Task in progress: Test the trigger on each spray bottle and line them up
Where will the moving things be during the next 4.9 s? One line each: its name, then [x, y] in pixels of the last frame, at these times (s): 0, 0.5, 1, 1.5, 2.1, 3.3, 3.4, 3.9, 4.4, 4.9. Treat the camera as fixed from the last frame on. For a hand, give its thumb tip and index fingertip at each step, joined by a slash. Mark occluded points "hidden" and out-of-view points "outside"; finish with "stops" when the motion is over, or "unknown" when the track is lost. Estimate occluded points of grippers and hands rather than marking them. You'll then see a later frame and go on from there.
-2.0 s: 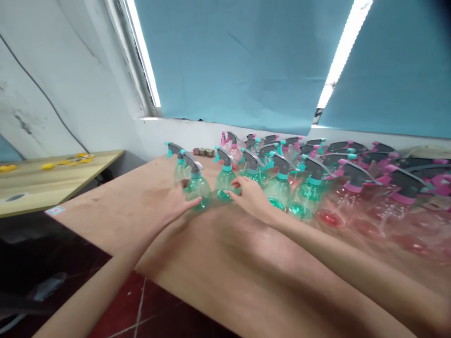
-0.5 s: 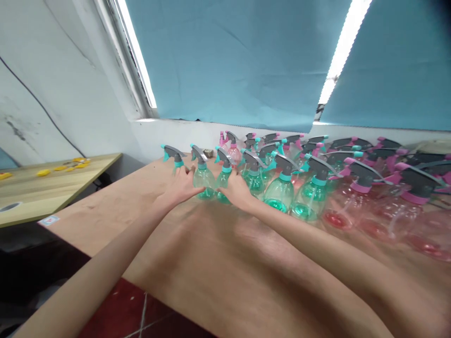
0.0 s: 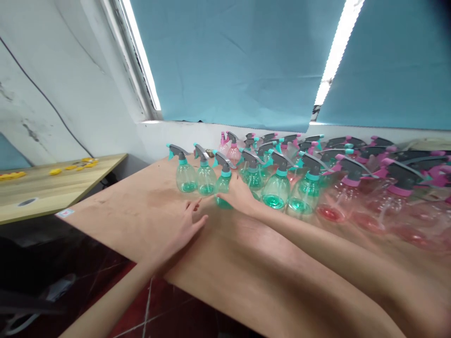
green spray bottle: [225, 184] [274, 225] [391, 257] [437, 260] [436, 255] [433, 252] [433, 251] [435, 252] stops
right hand: [219, 195]/[229, 177] [269, 246]/[278, 216] [382, 248]/[365, 209] [413, 242]/[386, 215] [420, 239]/[443, 244] [416, 232]/[383, 212] [417, 233]/[385, 215] [412, 231]/[380, 204] [417, 239]/[396, 219] [409, 232]/[383, 207]

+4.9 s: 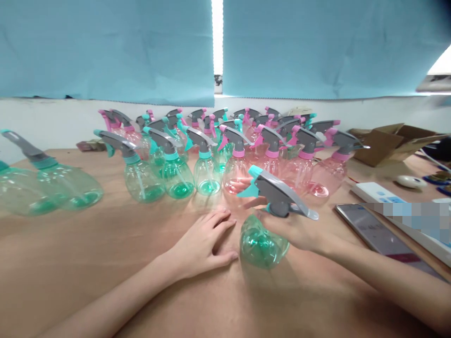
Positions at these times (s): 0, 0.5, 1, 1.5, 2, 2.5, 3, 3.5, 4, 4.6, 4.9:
left hand: [235, 257]/[236, 222] [236, 257]/[238, 223] [236, 255]/[238, 224] [237, 250]/[239, 222] [236, 237]/[241, 215] [237, 238]/[240, 223] [237, 238]/[241, 221] [237, 237]/[240, 223] [234, 235]/[238, 220] stops
right hand: [252, 213]/[235, 191] [251, 215]/[240, 192] [251, 214]/[247, 214] [248, 221]/[242, 214] [247, 217]/[244, 214] [252, 216]/[249, 226] [253, 215]/[251, 224] [245, 215]/[245, 219] [248, 214]/[251, 220] stops

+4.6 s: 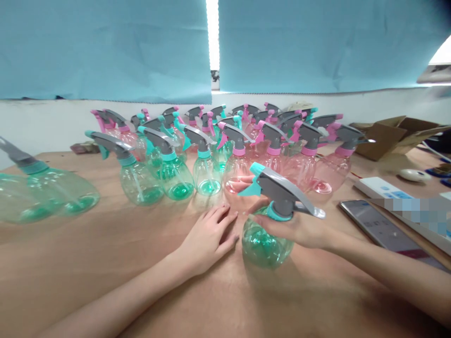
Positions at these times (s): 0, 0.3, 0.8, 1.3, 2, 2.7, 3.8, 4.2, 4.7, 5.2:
green spray bottle: [271, 227] [271, 228] [273, 229] [268, 223] [267, 222] [268, 221] [272, 224] [271, 225] [273, 225] [143, 235]
left hand: [236, 235]/[239, 219] [236, 235]/[239, 221] [237, 235]/[241, 216] [236, 233]/[239, 216] [237, 234]/[239, 218] [236, 233]/[238, 217] [236, 232]/[239, 217] [236, 231]/[238, 216] [230, 241]/[233, 223] [129, 275]/[134, 247]
right hand: [252, 216]/[260, 224] [252, 217]/[259, 222] [261, 214]/[255, 210] [247, 207]/[239, 205] [250, 208]/[232, 191] [252, 206]/[244, 208] [260, 212]/[242, 206] [255, 210]/[253, 211] [266, 239]/[270, 213] [109, 258]/[142, 225]

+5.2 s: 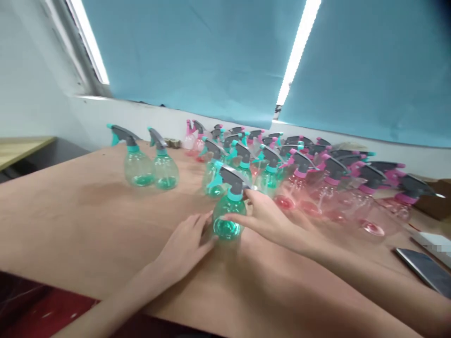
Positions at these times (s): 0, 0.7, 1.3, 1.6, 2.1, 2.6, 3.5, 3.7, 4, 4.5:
green spray bottle: [230, 210] [190, 178] [190, 173] [189, 172] [191, 165] stops
pale green spray bottle: [214, 170] [214, 170] [214, 170] [214, 170] [214, 170] [214, 173] [264, 221] [301, 231] [346, 233] [355, 236]
left hand: [217, 236]/[218, 218] [173, 228]/[174, 215] [173, 228]/[175, 215] [173, 229]/[175, 215] [192, 213]/[190, 202] [195, 204]/[194, 196] [266, 247]/[255, 210] [303, 259]/[289, 218] [342, 266]/[325, 220] [347, 272]/[335, 215]
right hand: [224, 216]/[235, 202] [180, 180]/[191, 165] [181, 173]/[194, 158] [180, 172]/[195, 158] [213, 177]/[223, 168] [206, 174]/[224, 169] [263, 238]/[270, 218] [308, 248]/[307, 228] [362, 247]/[341, 211] [347, 223]/[336, 200]

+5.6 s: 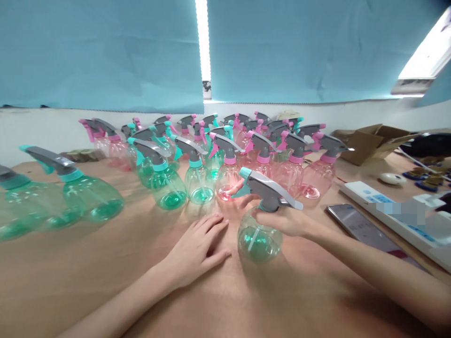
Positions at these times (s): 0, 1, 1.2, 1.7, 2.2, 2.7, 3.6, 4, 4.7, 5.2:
pale green spray bottle: [261, 226] [257, 222] [253, 220] [251, 222] [254, 225] [251, 224] [253, 224] [259, 229] [252, 222] [257, 225]
right hand: [256, 213]/[229, 188] [258, 217]/[243, 205] [257, 218]/[233, 197] [256, 215]/[231, 197] [256, 217]/[238, 210] [255, 219]/[229, 192] [257, 217]/[244, 214] [261, 219]/[254, 217] [247, 212]/[227, 188] [246, 214]/[243, 213]

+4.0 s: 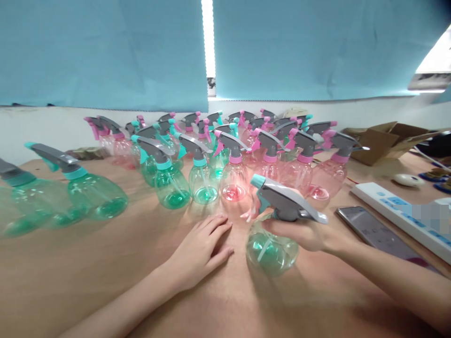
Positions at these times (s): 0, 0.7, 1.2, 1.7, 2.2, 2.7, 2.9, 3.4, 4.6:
right hand: [270, 222]/[263, 220] [255, 214]/[234, 188] [253, 216]/[250, 214] [255, 214]/[238, 204] [258, 218]/[255, 222] [265, 221]/[250, 213] [260, 220]/[246, 214] [258, 217]/[256, 224] [254, 216]/[241, 204]

